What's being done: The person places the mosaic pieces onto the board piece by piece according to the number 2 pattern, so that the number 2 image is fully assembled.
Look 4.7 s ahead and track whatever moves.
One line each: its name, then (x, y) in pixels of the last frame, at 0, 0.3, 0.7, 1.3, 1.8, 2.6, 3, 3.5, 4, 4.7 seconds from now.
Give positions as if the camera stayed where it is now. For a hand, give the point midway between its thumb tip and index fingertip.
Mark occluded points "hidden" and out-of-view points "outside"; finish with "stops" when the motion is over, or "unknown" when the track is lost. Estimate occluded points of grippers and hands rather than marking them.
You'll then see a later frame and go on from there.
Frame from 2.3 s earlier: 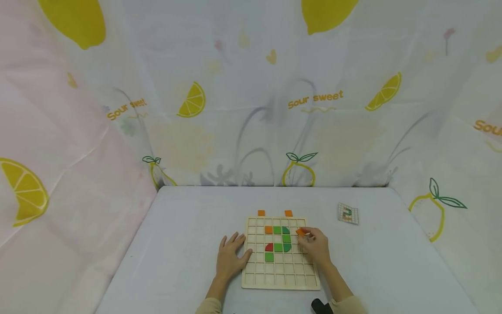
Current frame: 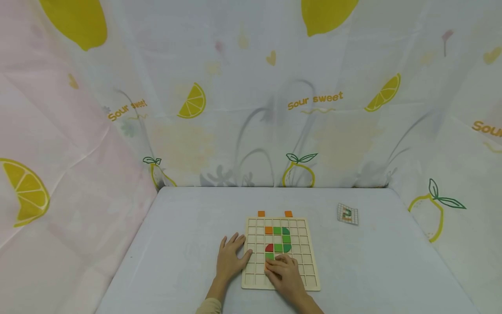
orange square mosaic tile: (288, 214) (288, 214) (288, 214) (288, 214) (288, 214) (289, 212) (295, 210) (284, 234) (271, 268) (273, 267)
right hand: (260, 270) (260, 271) (262, 270) (267, 261) (288, 211) (287, 214) (291, 211) (278, 237) (267, 271) (262, 271)

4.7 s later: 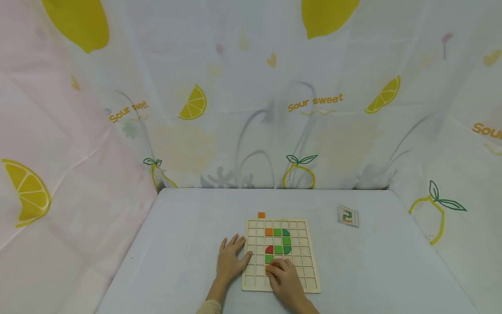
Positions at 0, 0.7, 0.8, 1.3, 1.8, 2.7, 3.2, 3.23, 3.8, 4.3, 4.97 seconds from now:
orange square mosaic tile: (261, 215) (261, 215) (261, 215) (261, 215) (261, 215) (261, 215) (261, 215) (261, 215) (261, 215) (267, 212) (274, 209)
right hand: (262, 273) (268, 276) (269, 276) (267, 275) (271, 273) (270, 273) (265, 216) (264, 214) (259, 214) (263, 212) (268, 209)

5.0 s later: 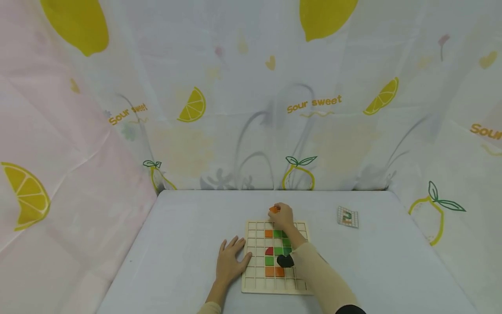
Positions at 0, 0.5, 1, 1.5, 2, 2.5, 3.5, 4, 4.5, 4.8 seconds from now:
orange square mosaic tile: (274, 210) (286, 231) (293, 258) (295, 277) (292, 276) (289, 276) (285, 273) (284, 271) (288, 271) (288, 273)
right hand: (268, 210) (280, 232) (289, 261) (289, 280) (286, 281) (280, 278) (276, 275) (275, 273) (281, 275) (279, 276)

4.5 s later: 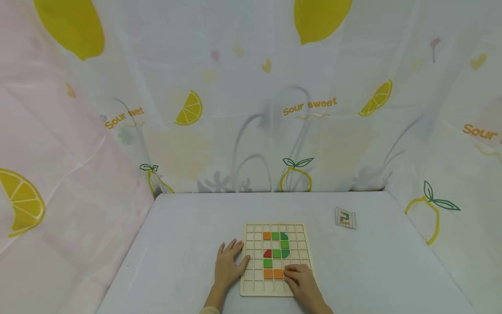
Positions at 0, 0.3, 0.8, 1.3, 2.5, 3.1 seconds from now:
right hand: (279, 277) (278, 278) (280, 276) (278, 276) (264, 278) (263, 275)

